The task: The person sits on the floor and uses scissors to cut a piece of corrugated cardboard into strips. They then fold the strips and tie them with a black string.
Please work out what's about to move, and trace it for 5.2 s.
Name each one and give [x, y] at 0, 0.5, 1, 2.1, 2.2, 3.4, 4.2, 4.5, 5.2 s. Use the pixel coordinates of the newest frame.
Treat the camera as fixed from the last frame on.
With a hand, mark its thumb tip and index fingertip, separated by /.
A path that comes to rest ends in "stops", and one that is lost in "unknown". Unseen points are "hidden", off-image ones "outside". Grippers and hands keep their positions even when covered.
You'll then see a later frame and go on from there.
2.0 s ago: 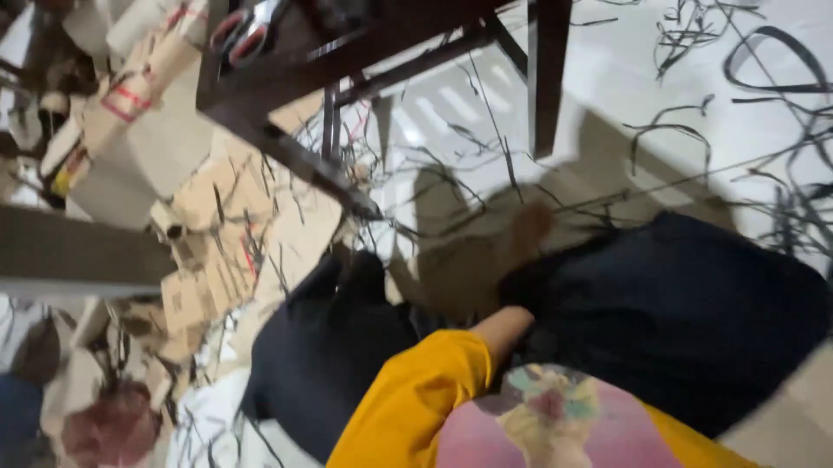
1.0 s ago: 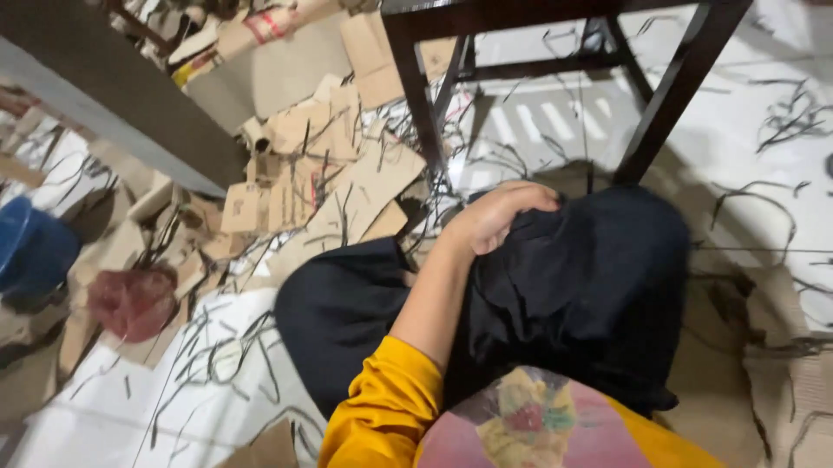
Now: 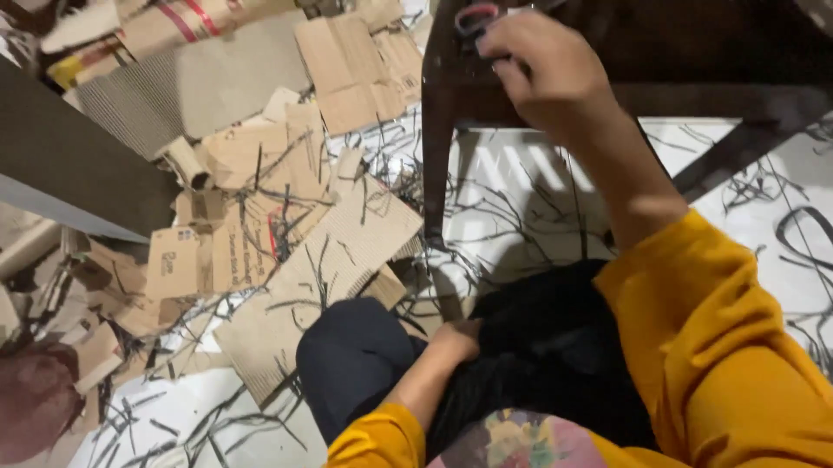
red-and-black handled scissors: [492, 16] [483, 19] [461, 312] [464, 306] [464, 304] hidden hidden hidden hidden
large corrugated cardboard sheet: [319, 286] [319, 286] [319, 286] [319, 286] [319, 286] [258, 284] [309, 169] [312, 159] [332, 190]
Kopiko-printed cardboard piece: hidden hidden hidden [357, 211] [330, 228] [321, 211] [334, 260] stops
left hand: [477, 342]/[481, 334] [470, 312]/[465, 303] [468, 288]/[476, 285] [392, 265]/[379, 245] [370, 256]/[344, 246] [342, 240]/[314, 230] [346, 215]/[342, 204] [348, 212]/[380, 200] [369, 229]/[361, 226]
right hand: [504, 64]/[486, 51] [521, 21]/[469, 5] [477, 324]/[460, 332] [477, 324]/[484, 314] [477, 322]/[484, 310] [370, 250]/[368, 217] [353, 151]/[349, 130] [353, 151]/[346, 118] [413, 246]/[410, 200]

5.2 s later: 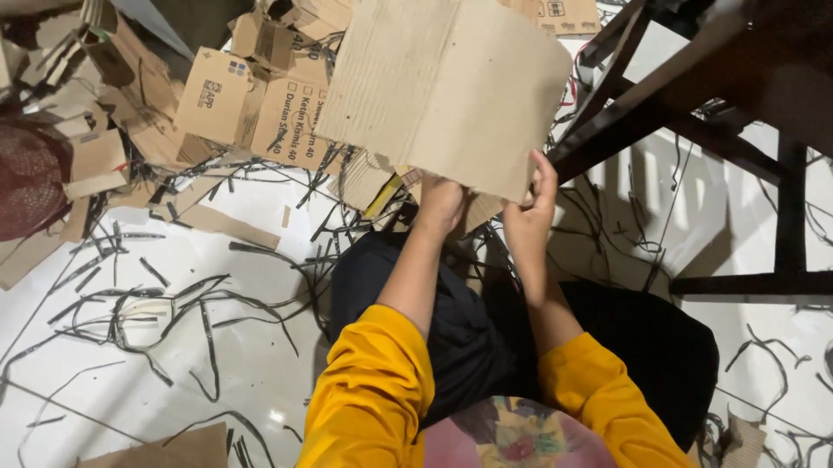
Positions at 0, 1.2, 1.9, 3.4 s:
large corrugated cardboard sheet: [445, 94] [480, 131] [649, 160] [667, 127]
left hand: [467, 161]/[452, 151] [510, 203]/[482, 175] [620, 185]/[604, 80] [636, 90]/outside
right hand: [508, 204]/[540, 152] [527, 267]/[520, 275] [523, 281]/[544, 236] [531, 227]/[540, 231]

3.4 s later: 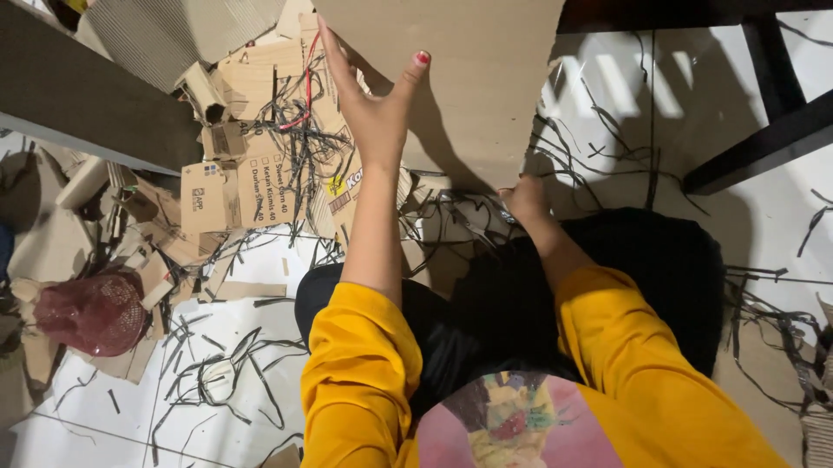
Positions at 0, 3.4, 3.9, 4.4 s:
large corrugated cardboard sheet: [456, 78] [471, 98] [451, 108] [456, 109]
left hand: [422, 58]/[319, 24] [438, 198]/[428, 194] [420, 149]/[372, 119] [480, 44]/[382, 6]

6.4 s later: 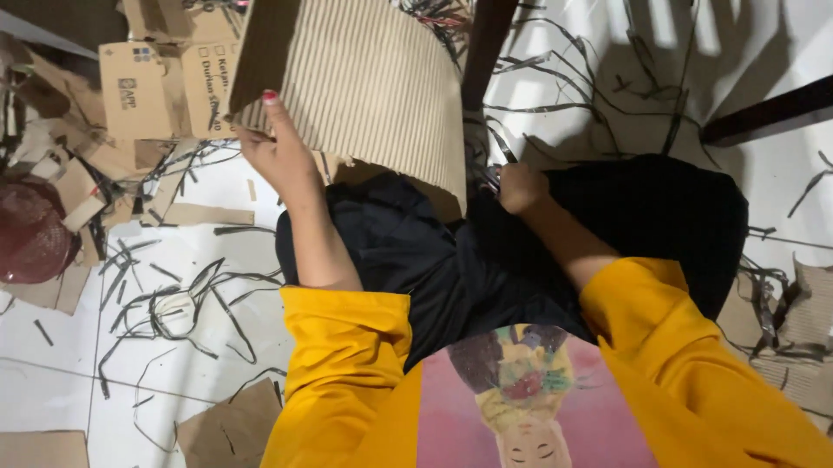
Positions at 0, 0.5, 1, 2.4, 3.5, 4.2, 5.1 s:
red-and-black handled scissors: [502, 153] [596, 140] [687, 175] [609, 156] [557, 165] [544, 159] [542, 180]
large corrugated cardboard sheet: [358, 91] [359, 78] [401, 98] [429, 124] [452, 154] [456, 169] [444, 167]
left hand: [273, 111]/[251, 116] [256, 84]/[246, 60] [289, 6]/outside [374, 53]/outside [433, 86]/[410, 13] [459, 129]/[438, 42] [443, 116]/[419, 27]
right hand: [496, 193]/[505, 185] [583, 165]/[597, 153] [664, 211]/[688, 163] [639, 188]/[620, 185] [573, 199]/[582, 212] [555, 202]/[559, 198] [541, 226]/[542, 234]

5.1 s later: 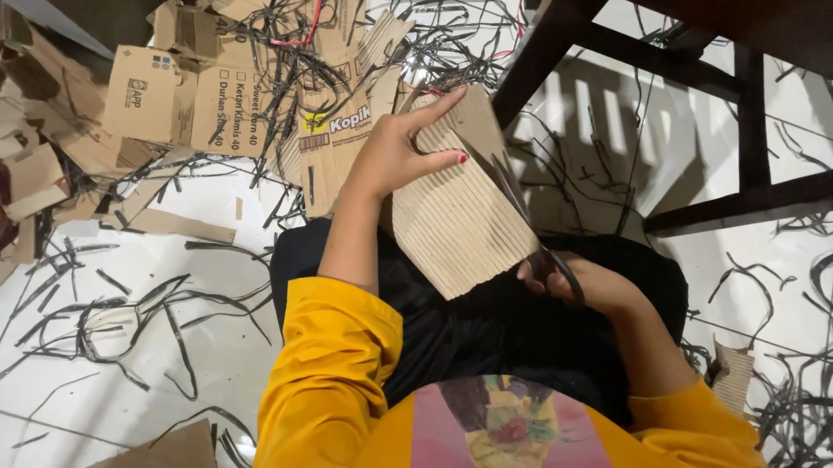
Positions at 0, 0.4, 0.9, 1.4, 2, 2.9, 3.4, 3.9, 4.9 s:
red-and-black handled scissors: [534, 237] [534, 219] [532, 201] [512, 189] [571, 196] [559, 242] [558, 237] [545, 241] [534, 237]
large corrugated cardboard sheet: [462, 208] [475, 223] [479, 227] [471, 222] [443, 192] [448, 192] [446, 194] stops
left hand: [468, 165]/[463, 90] [484, 191]/[480, 89] [497, 193]/[478, 75] [478, 169]/[435, 71] [409, 108]/[368, 134] [414, 112]/[378, 137] [414, 113]/[371, 136] [426, 121]/[414, 130] [435, 121]/[425, 124]
right hand: [532, 276]/[528, 285] [550, 260]/[575, 277] [566, 244]/[578, 259] [529, 222]/[534, 240] [599, 244]/[578, 238] [585, 280]/[579, 288] [578, 272]/[577, 283] [551, 272]/[565, 292] [535, 255]/[558, 289]

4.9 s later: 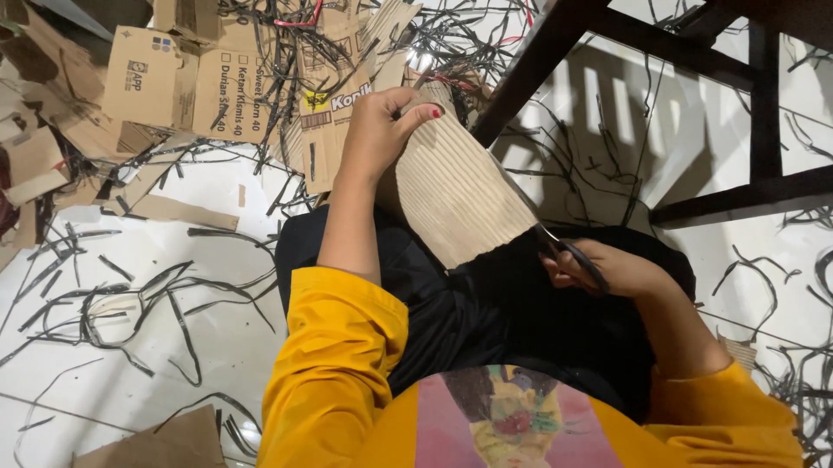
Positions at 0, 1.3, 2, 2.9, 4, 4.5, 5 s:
red-and-black handled scissors: [541, 229] [519, 210] [511, 198] hidden [402, 182] [412, 177] [469, 197]
large corrugated cardboard sheet: [458, 189] [467, 210] [464, 211] [388, 129] [249, 65] [206, 67] [317, 69]
left hand: [443, 108]/[434, 111] [473, 136]/[460, 138] [460, 138]/[460, 136] [284, 69]/[298, 95] [221, 79]/[192, 96] [201, 71]/[194, 82] [236, 66]/[234, 86]
right hand: [543, 247]/[565, 281] [523, 242]/[552, 281] [517, 233]/[543, 262] [451, 142]/[444, 160] [433, 64]/[443, 46] [401, 194]/[430, 201] [489, 237]/[467, 228]

